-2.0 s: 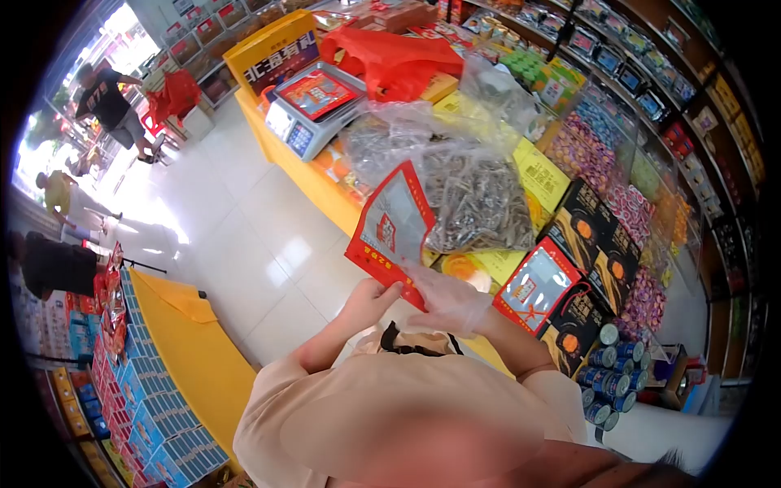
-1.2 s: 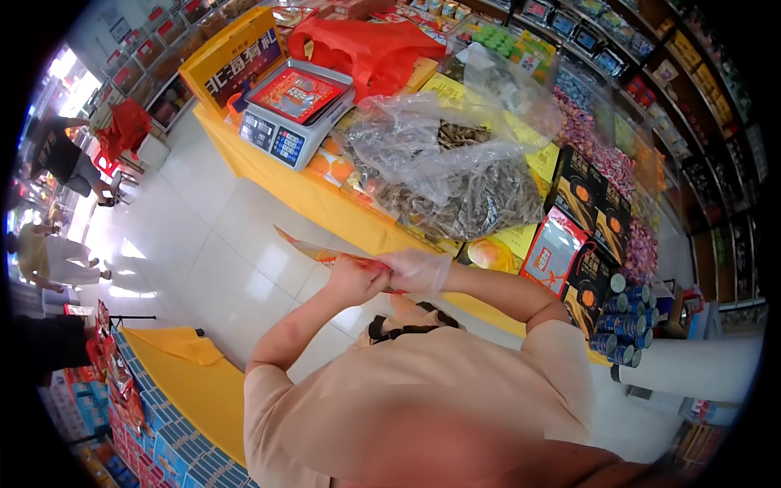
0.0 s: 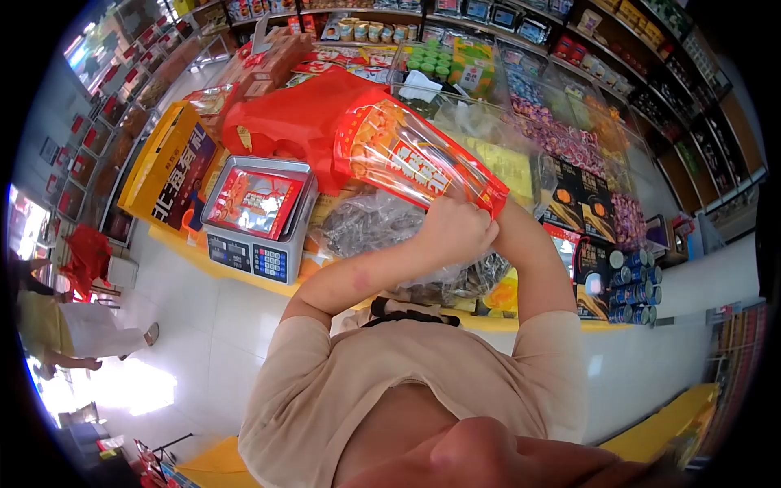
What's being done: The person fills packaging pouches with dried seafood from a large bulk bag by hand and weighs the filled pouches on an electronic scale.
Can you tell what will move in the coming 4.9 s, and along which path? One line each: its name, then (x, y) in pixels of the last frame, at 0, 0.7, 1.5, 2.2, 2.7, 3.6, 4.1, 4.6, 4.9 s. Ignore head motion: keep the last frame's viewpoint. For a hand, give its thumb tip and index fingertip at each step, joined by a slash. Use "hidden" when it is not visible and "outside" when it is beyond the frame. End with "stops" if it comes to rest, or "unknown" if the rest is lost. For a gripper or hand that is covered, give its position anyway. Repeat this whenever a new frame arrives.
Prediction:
red and clear packaging pouch: (417, 161) (427, 201) (309, 241) (306, 255) (291, 261) (316, 229) (374, 206) (405, 201) (403, 203)
large clear plastic bag of dried fish: (409, 238) (409, 238) (424, 215) (431, 226) stops
handful of dried fish: hidden hidden hidden hidden hidden hidden (451, 159) (454, 132) (440, 162)
left hand: (491, 225)/(471, 232) (447, 257)/(473, 197) (303, 262)/(281, 237) (308, 278)/(285, 253) (292, 280)/(269, 260) (315, 255)/(287, 220) (393, 218)/(381, 182) (422, 211)/(409, 169) (417, 205)/(407, 170)
right hand: (462, 185)/(457, 179) (414, 218)/(410, 219) (407, 148)/(403, 109) (446, 224)/(456, 209) (437, 225)/(452, 217) (443, 234)/(448, 223) (456, 184)/(462, 159) (443, 153)/(434, 149) (448, 179)/(441, 154)

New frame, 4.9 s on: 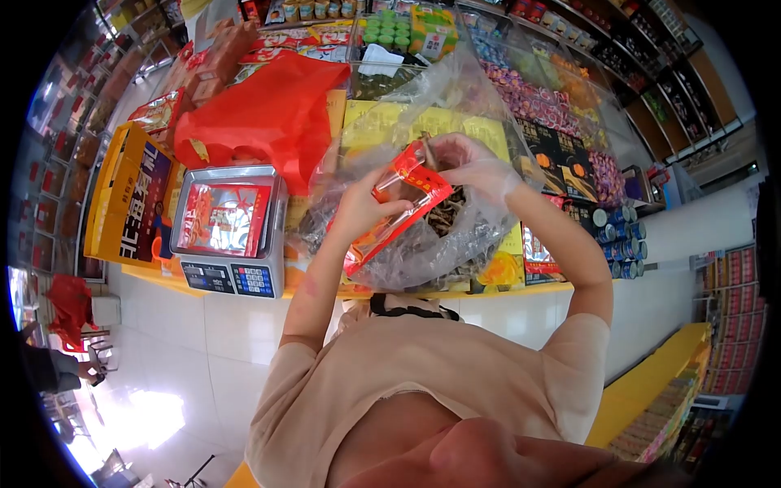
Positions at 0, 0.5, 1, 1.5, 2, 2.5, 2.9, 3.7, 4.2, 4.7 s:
red and clear packaging pouch: (393, 205) (335, 194) (309, 240) (303, 238) (302, 243) (303, 246) (307, 237) (364, 207) (379, 222) (339, 203)
large clear plastic bag of dried fish: (433, 226) (433, 226) (433, 226) (433, 226) (433, 226) (433, 226) (433, 226) (433, 226) (433, 226) (427, 205)
handful of dried fish: hidden hidden hidden hidden hidden hidden hidden (432, 150) (385, 205) hidden
left hand: (409, 207)/(392, 166) (337, 230)/(305, 190) (315, 270)/(287, 244) (309, 264)/(280, 239) (310, 269)/(281, 244) (309, 272)/(282, 252) (312, 261)/(289, 244) (383, 219)/(361, 177) (399, 237)/(379, 183) (344, 234)/(315, 201)
right hand: (442, 174)/(430, 145) (444, 183)/(451, 169) (405, 173)/(409, 169) (419, 188)/(415, 183) (407, 176)/(406, 170) (399, 175)/(401, 166) (399, 181)/(403, 173) (445, 169)/(433, 140) (426, 223)/(412, 207) (445, 141)/(447, 133)

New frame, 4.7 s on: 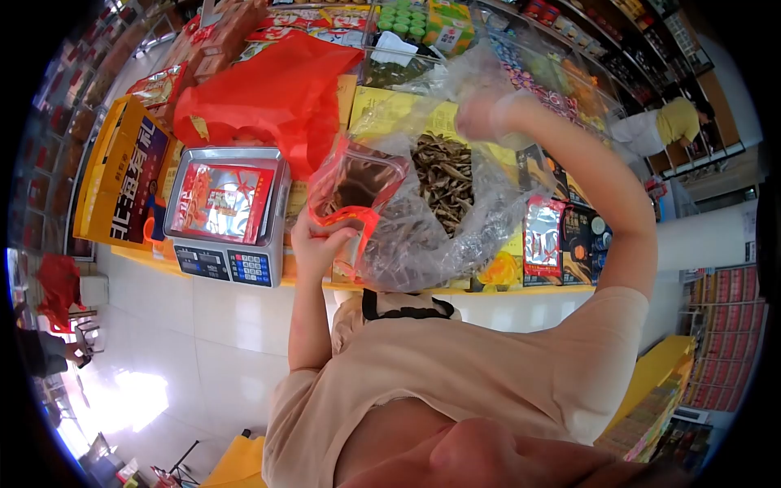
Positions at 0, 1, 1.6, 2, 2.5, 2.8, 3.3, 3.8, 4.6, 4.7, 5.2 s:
red and clear packaging pouch: (356, 195) (288, 257) (275, 264) (276, 273) (286, 272) (297, 263) (370, 203) (397, 203) (353, 193) (331, 196) (296, 237)
large clear plastic bag of dried fish: (437, 201) (400, 199) (400, 199) (400, 199) (400, 199) (400, 199) (400, 199) (400, 199) (438, 201) (416, 200) (416, 200)
handful of dried fish: hidden hidden hidden hidden hidden hidden (444, 132) (456, 158) hidden hidden hidden
left hand: (360, 229)/(329, 192) (303, 282)/(265, 257) (292, 288)/(253, 270) (291, 298)/(252, 279) (304, 300)/(262, 274) (314, 294)/(272, 260) (389, 221)/(362, 174) (412, 224)/(394, 170) (356, 233)/(326, 185) (338, 234)/(309, 193) (308, 268)/(274, 232)
right hand: (467, 140)/(468, 131) (418, 159)/(422, 147) (413, 168)/(414, 158) unknown

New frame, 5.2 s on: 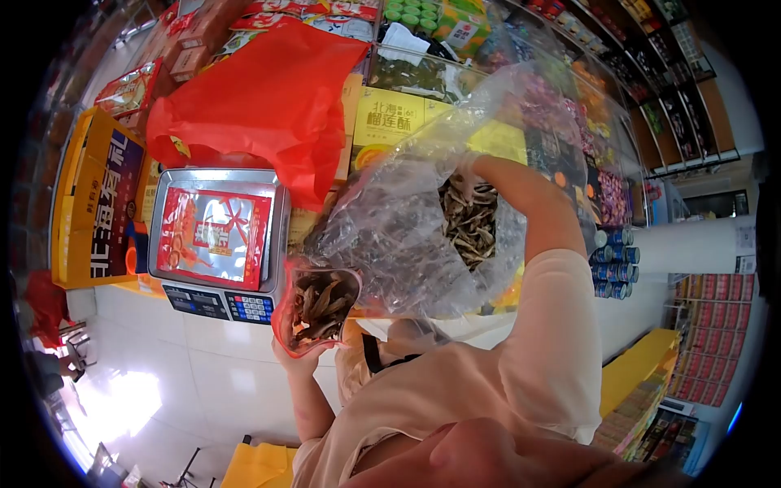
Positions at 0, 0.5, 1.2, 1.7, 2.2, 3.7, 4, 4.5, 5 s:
red and clear packaging pouch: (317, 307) (308, 303) (300, 314) (371, 268) (433, 263) (306, 337) (299, 343) (302, 346) (309, 346)
handful of dried fish: hidden hidden hidden (468, 173) (501, 223) hidden hidden hidden hidden
left hand: (339, 348)/(288, 298) (331, 340)/(281, 299) (322, 348)/(270, 312) (375, 309)/(337, 267) (457, 281)/(447, 222) (333, 376)/(277, 334) (325, 377)/(272, 339) (314, 367)/(275, 347) (336, 375)/(280, 348)
right hand: (470, 198)/(450, 153) (460, 186)/(450, 163) (446, 176)/(445, 169) (486, 194)/(489, 183) (536, 240)/(516, 217) (429, 188)/(431, 171) (429, 192)/(434, 177) (458, 211)/(440, 189) (453, 212)/(429, 178)

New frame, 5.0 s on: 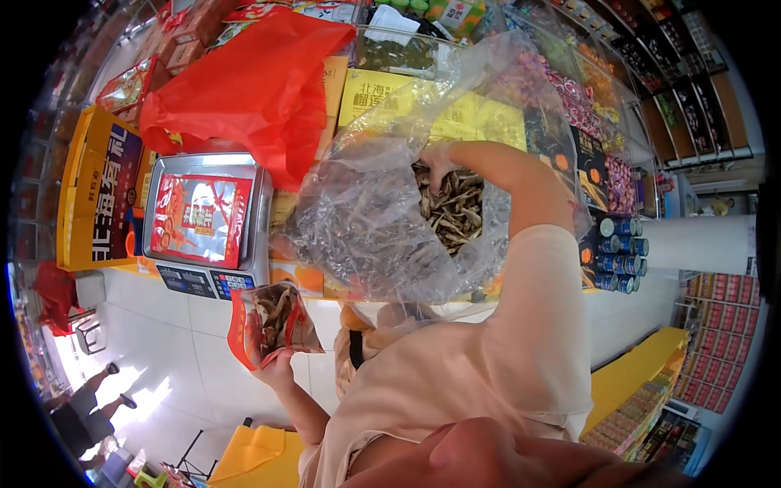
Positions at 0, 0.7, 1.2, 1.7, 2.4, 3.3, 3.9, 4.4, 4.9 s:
red and clear packaging pouch: (271, 322) (271, 332) (272, 327) (269, 327) (266, 329) (382, 242) (388, 241) (395, 238) (392, 246)
handful of dried fish: hidden hidden (435, 162) (434, 162) (434, 161) (487, 190) (452, 194) (454, 195) (418, 229)
left hand: (295, 353)/(246, 323) (283, 357)/(246, 334) (284, 353)/(248, 329) (290, 358)/(245, 330) (282, 350)/(241, 331) (409, 261)/(391, 207) (418, 255)/(409, 202) (428, 250)/(415, 198) (417, 265)/(402, 204)
right hand: (438, 192)/(415, 158) (444, 192)/(431, 172) (453, 204)/(439, 185) (452, 208)/(434, 187) (453, 204)/(442, 186) (517, 217)/(506, 185) (481, 203)/(473, 198) (479, 225)/(474, 200) (455, 231)/(457, 226)

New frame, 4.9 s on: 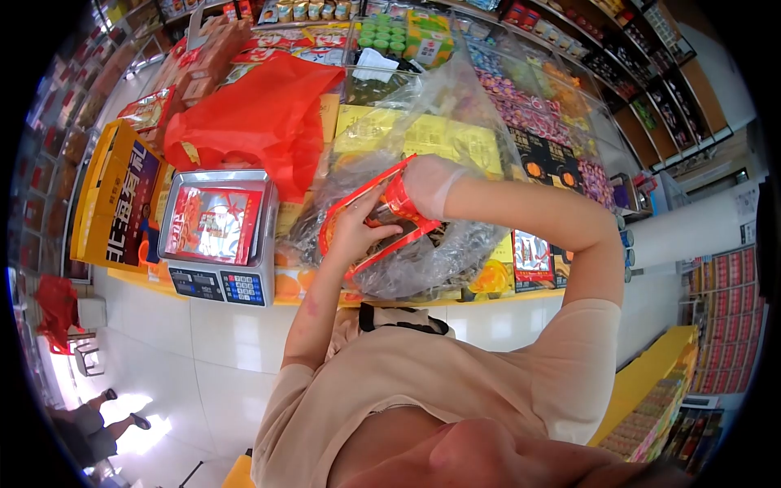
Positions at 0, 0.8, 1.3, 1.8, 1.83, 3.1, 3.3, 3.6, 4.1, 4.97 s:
red and clear packaging pouch: (378, 220) (380, 207) (387, 208) (188, 304) (187, 309) (256, 295) (276, 313) (276, 340) (268, 347) (124, 258)
large clear plastic bag of dried fish: (421, 229) (421, 229) (408, 223) (386, 233) (383, 234) (435, 211) stops
left hand: (399, 233)/(384, 186) (383, 220)/(368, 178) (390, 217)/(379, 183) (192, 329)/(166, 302) (193, 335)/(166, 309) (281, 322)/(251, 272) (299, 328)/(274, 285) (303, 346)/(270, 307) (288, 359)/(261, 320) (115, 284)/(125, 221)
right hand: (425, 200)/(427, 198) (416, 151)/(405, 149) (461, 129)/(454, 125) (299, 203)/(296, 203) (297, 203)/(296, 203) (269, 292)/(254, 290) (288, 306)/(281, 305) (297, 335)/(281, 334) (285, 331)/(274, 323) (123, 245)/(118, 240)

